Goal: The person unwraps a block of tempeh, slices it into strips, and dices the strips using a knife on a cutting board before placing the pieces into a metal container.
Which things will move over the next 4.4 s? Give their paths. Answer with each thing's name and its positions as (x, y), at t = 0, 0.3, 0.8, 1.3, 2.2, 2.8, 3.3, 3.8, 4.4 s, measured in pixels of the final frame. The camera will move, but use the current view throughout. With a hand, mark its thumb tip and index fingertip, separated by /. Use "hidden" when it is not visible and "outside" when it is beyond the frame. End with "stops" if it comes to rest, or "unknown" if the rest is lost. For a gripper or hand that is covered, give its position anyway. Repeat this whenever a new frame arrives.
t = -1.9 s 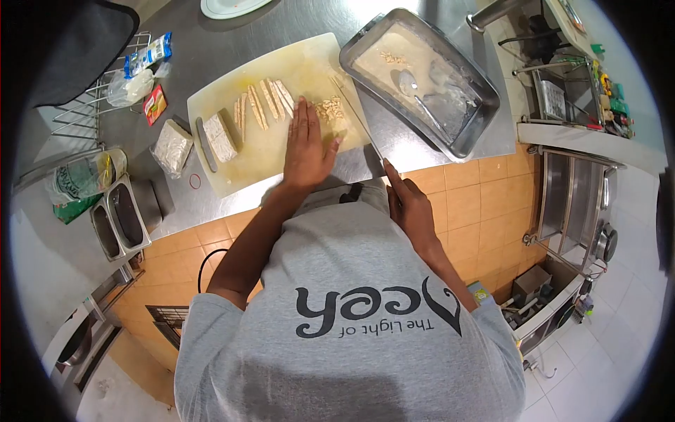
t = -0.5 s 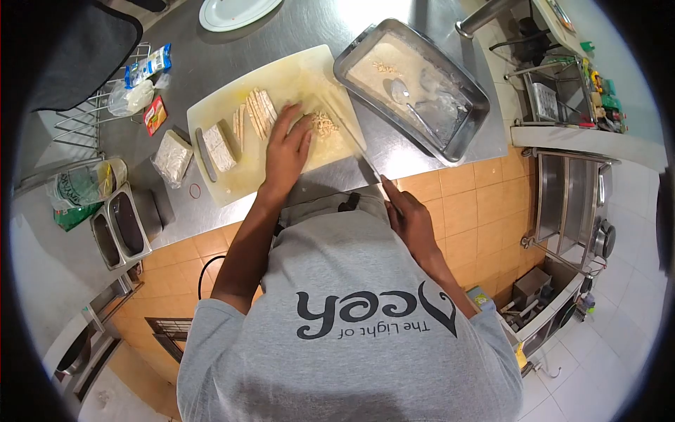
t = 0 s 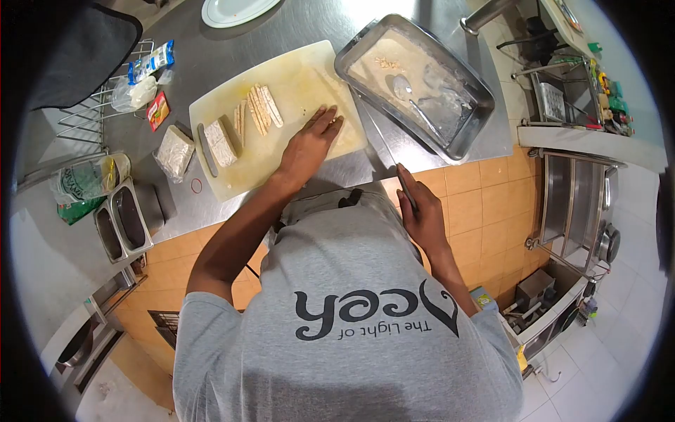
long kitchen knife: (388, 151) (390, 147) (416, 118) (428, 124) (365, 153) (363, 153) (371, 150) (437, 125) (456, 114)
pile of diced tempeh: (328, 118) (329, 118) (359, 90) (390, 65) stops
left hand: (325, 137)/(338, 119) (316, 138)/(332, 124) (359, 58)/(366, 45) (381, 49)/(383, 32) (314, 146)/(326, 124) (300, 150)/(316, 133) (295, 152)/(309, 140) (305, 136)/(310, 129) (388, 69)/(394, 57)
right hand: (399, 194)/(400, 164) (401, 189)/(402, 159) (422, 177)/(429, 147) (431, 181)/(436, 155) (389, 203)/(387, 173) (383, 203)/(382, 172) (402, 199)/(398, 170) (455, 179)/(457, 151) (475, 165)/(478, 138)

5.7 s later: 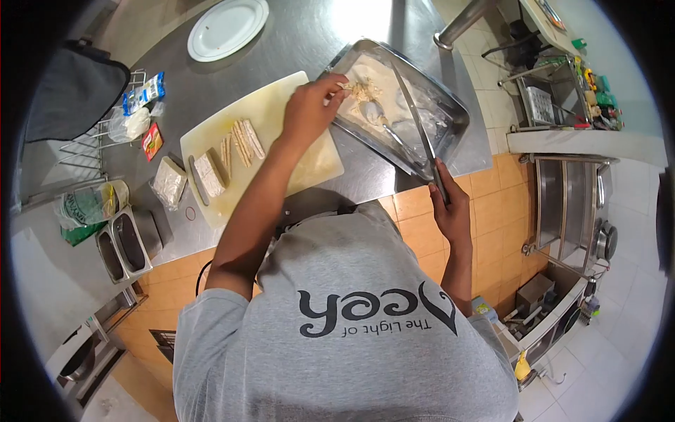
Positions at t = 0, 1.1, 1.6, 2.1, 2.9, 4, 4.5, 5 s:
long kitchen knife: (423, 135) (331, 161) (327, 181) (338, 162) (331, 163) (317, 175) (309, 180) (311, 176)
single tempeh strip: (335, 91) (218, 130) (223, 111) hidden hidden hidden hidden hidden
left hand: (345, 97)/(345, 86) (240, 123)/(232, 116) (233, 98)/(229, 86) (250, 136)/(219, 117) (260, 143)/(248, 115) (258, 154)/(257, 142) stops
right hand: (432, 185)/(435, 160) (361, 199)/(351, 171) (363, 215)/(350, 188) (369, 202)/(360, 174) (364, 203)/(354, 173) (343, 212)/(332, 183) (336, 215)/(324, 188) (340, 214)/(329, 185)

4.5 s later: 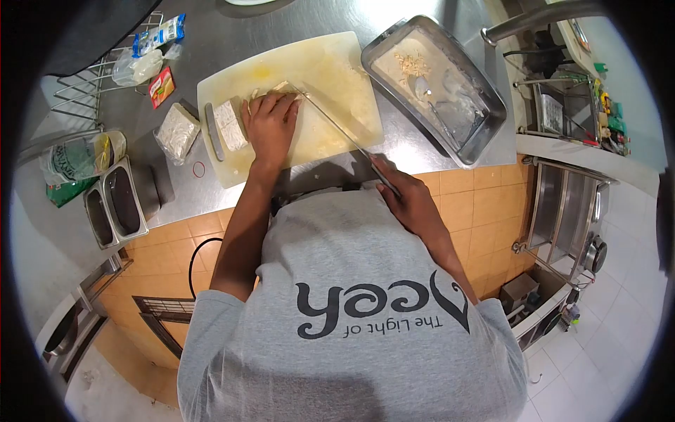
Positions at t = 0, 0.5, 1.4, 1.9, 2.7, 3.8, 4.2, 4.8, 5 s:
left hand: (295, 103)/(294, 94) (295, 104)/(293, 94) (291, 111)/(290, 100) (291, 112)/(289, 101) (298, 126)/(298, 106) (291, 120)/(297, 105) (293, 121)/(300, 107) (297, 113)/(296, 106) (297, 115)/(295, 107)

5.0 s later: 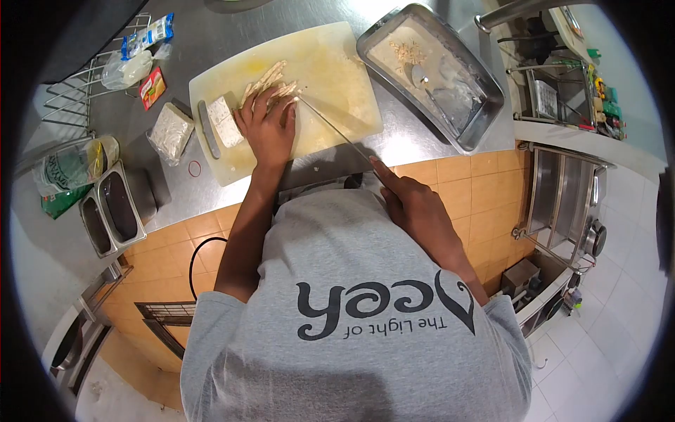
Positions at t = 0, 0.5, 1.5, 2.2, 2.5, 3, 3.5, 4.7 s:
left hand: (293, 107)/(291, 100) (293, 111)/(292, 102) (294, 110)/(290, 102) (299, 111)/(298, 102) (295, 114)/(294, 106) (295, 115)/(294, 106) (289, 122)/(295, 109) (285, 121)/(291, 110)

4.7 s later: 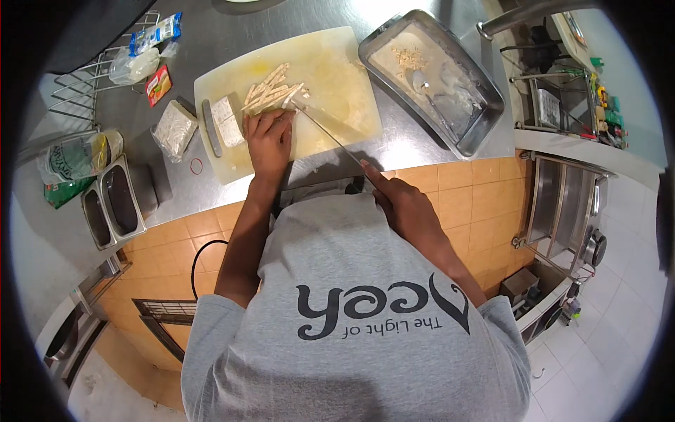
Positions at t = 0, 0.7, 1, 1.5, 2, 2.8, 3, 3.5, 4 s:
long kitchen knife: (345, 149) (348, 150) (352, 154) (349, 152) (357, 145) (359, 141) (366, 142) (359, 149) (357, 159)
left hand: (287, 123)/(293, 112) (292, 121)/(295, 111) (290, 122)/(293, 112) (290, 122)/(293, 112) (292, 125)/(295, 114) (297, 124)/(286, 100) (299, 124)/(293, 105) (293, 123)/(291, 114) (280, 130)/(274, 104)
right hand: (376, 196)/(367, 161) (379, 197)/(369, 162) (384, 201)/(374, 169) (382, 198)/(373, 164) (392, 191)/(383, 156) (394, 202)/(397, 168) (394, 206)/(402, 164) (391, 206)/(381, 166) (387, 211)/(375, 170)

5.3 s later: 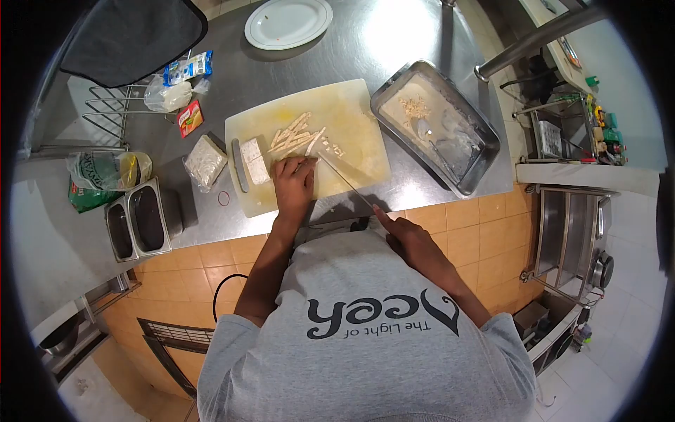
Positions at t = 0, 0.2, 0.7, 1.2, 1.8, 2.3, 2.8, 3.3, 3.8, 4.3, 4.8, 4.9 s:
left hand: (310, 169)/(314, 159) (310, 169)/(314, 160) (310, 170)/(312, 163) (312, 169)/(314, 161) (312, 168)/(310, 161) (313, 167)/(311, 161) (312, 167)/(311, 161) (312, 166)/(310, 162) (313, 166)/(311, 161) (311, 167)/(310, 159) (309, 162)/(301, 150) (307, 163)/(302, 147)

